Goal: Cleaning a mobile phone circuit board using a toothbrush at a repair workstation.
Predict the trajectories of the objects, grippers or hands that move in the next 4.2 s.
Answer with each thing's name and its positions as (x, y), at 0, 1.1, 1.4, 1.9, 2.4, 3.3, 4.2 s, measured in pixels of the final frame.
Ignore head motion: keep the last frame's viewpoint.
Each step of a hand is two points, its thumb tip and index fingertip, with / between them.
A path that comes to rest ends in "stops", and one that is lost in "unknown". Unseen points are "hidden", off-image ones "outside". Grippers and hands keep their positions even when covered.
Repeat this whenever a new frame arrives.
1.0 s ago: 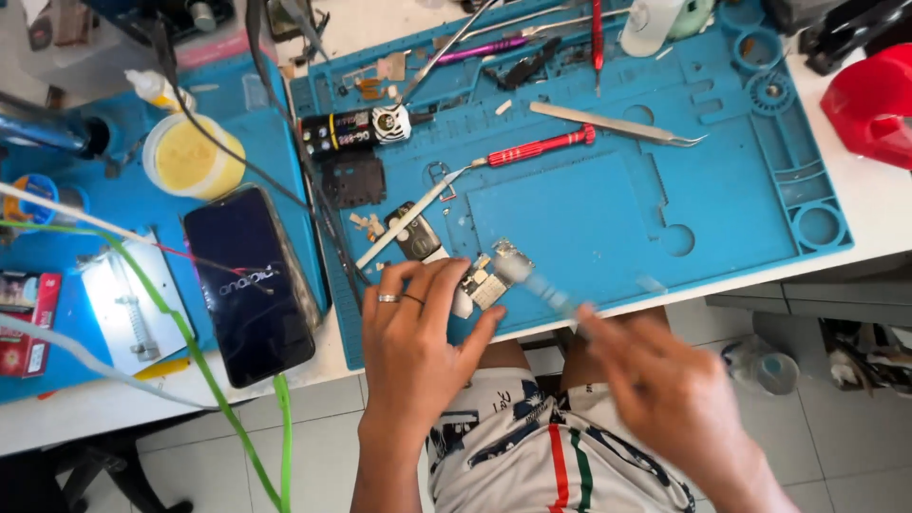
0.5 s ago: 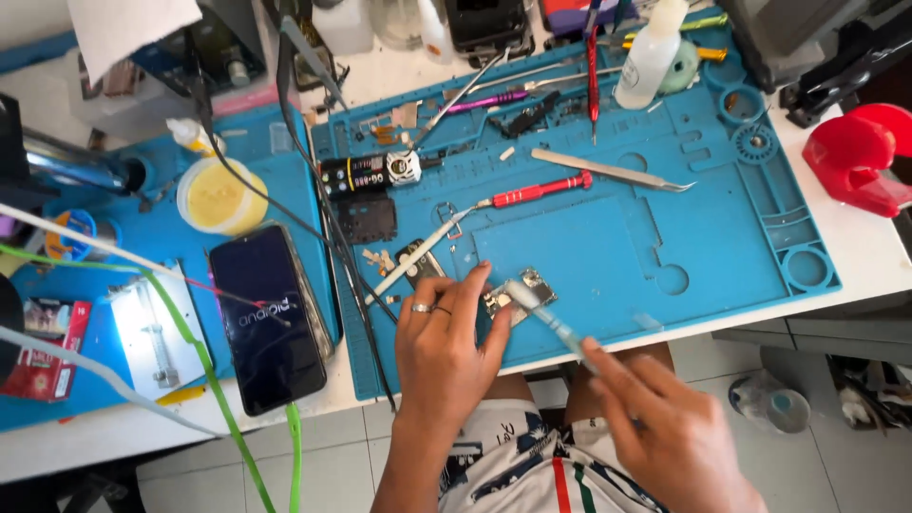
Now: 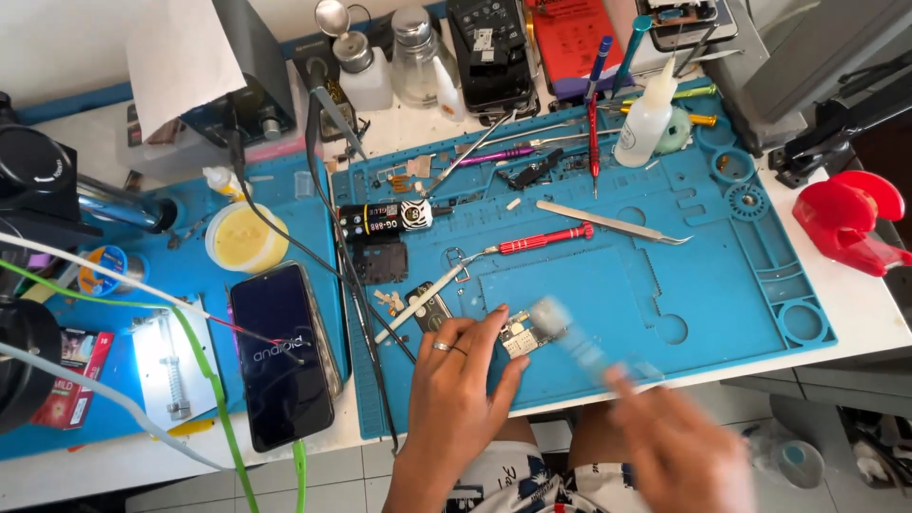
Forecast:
teal and white toothbrush: (596, 362) (567, 389) (589, 363) (609, 357) (600, 349) (574, 382) (665, 366)
small phone circuit board: (526, 332) (533, 330) (526, 332) (532, 331) (535, 331) (537, 326) (545, 336)
left hand: (522, 354)/(503, 311) (521, 366)/(501, 301) (518, 364)/(500, 301) (517, 365)/(504, 301) (524, 358)/(501, 299) (522, 359)/(498, 288) (539, 355)/(528, 301)
right hand: (622, 414)/(611, 372) (600, 437)/(588, 398) (623, 414)/(609, 378) (632, 402)/(624, 364) (626, 389)/(614, 349) (605, 428)/(591, 380) (678, 405)/(683, 359)

